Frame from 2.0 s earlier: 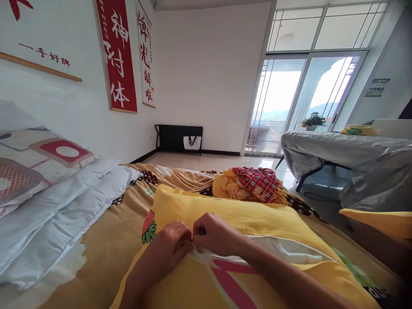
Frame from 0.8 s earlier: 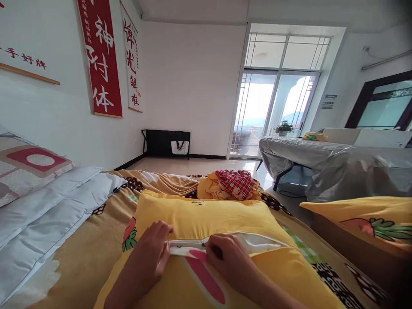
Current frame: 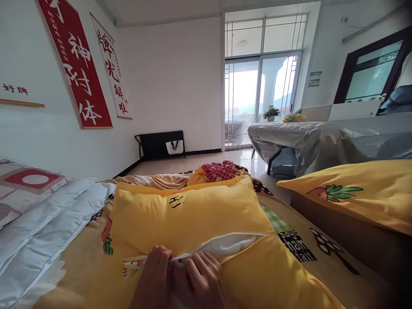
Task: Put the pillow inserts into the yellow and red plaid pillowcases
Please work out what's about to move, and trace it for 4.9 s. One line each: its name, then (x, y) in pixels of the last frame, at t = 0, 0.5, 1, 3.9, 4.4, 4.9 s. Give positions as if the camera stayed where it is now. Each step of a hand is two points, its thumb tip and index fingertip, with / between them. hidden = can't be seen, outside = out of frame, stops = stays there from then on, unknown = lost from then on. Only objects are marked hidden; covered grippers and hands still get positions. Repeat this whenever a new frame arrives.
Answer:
yellow pillow with rabbit print: (196, 245) (191, 263) (187, 276) (188, 249) (190, 246) (194, 243)
left hand: (168, 261)/(173, 260) (181, 301)/(180, 303) outside (251, 291)/(254, 289) (251, 295)/(255, 295) (250, 286)/(253, 286)
right hand: (184, 265)/(185, 278) outside outside (278, 301)/(267, 300) (288, 306)/(278, 306) (306, 303)/outside

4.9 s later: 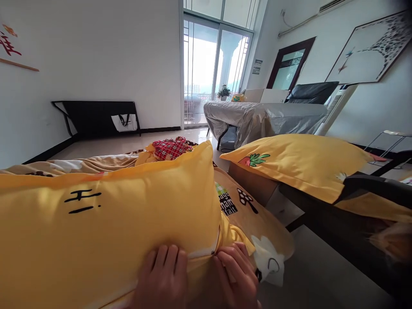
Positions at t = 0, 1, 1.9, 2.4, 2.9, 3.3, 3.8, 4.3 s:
yellow pillow with rabbit print: (113, 240) (115, 235) (112, 237) (116, 234) (117, 233) stops
left hand: (176, 262)/(181, 259) (198, 254)/(203, 263) (200, 254)/(204, 264) (199, 256)/(202, 266) stops
right hand: (221, 256)/(215, 265) (219, 255)/(212, 257) (220, 259)/(213, 257) (223, 254)/(218, 259) (222, 243)/(221, 253) (226, 234)/(227, 243) (232, 241)/(228, 244) (216, 234)/(216, 246)

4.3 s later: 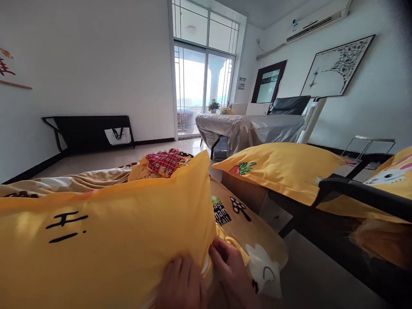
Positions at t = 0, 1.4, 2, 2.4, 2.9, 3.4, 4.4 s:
yellow pillow with rabbit print: (109, 249) (103, 255) (123, 241) (115, 243) (128, 233) (131, 231) (121, 222)
left hand: (194, 272)/(197, 278) (174, 239)/(181, 237) (29, 250)/(24, 263) outside/(11, 215) (60, 230)/(64, 238) (61, 226)/(67, 231) (44, 238)/(34, 249)
right hand: (209, 245)/(211, 258) (198, 223)/(190, 223) (184, 194)/(185, 200) (181, 178)/(183, 184) (171, 196)/(170, 201) (170, 195)/(169, 198) (170, 188)/(174, 194)

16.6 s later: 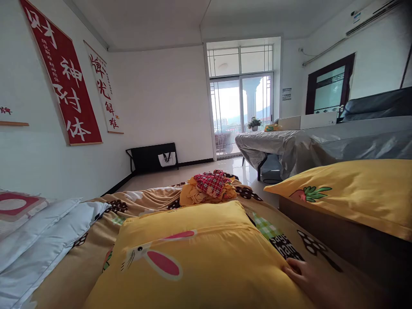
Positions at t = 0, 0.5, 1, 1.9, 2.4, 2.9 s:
yellow pillow with rabbit print: (193, 257) (197, 260) (190, 250) (193, 271) (190, 276) (190, 282)
right hand: (282, 266)/(288, 276) (278, 252)/(280, 259) (248, 241)/(246, 225) (262, 251)/(258, 243) (189, 245)/(183, 235) (246, 244)/(245, 231)

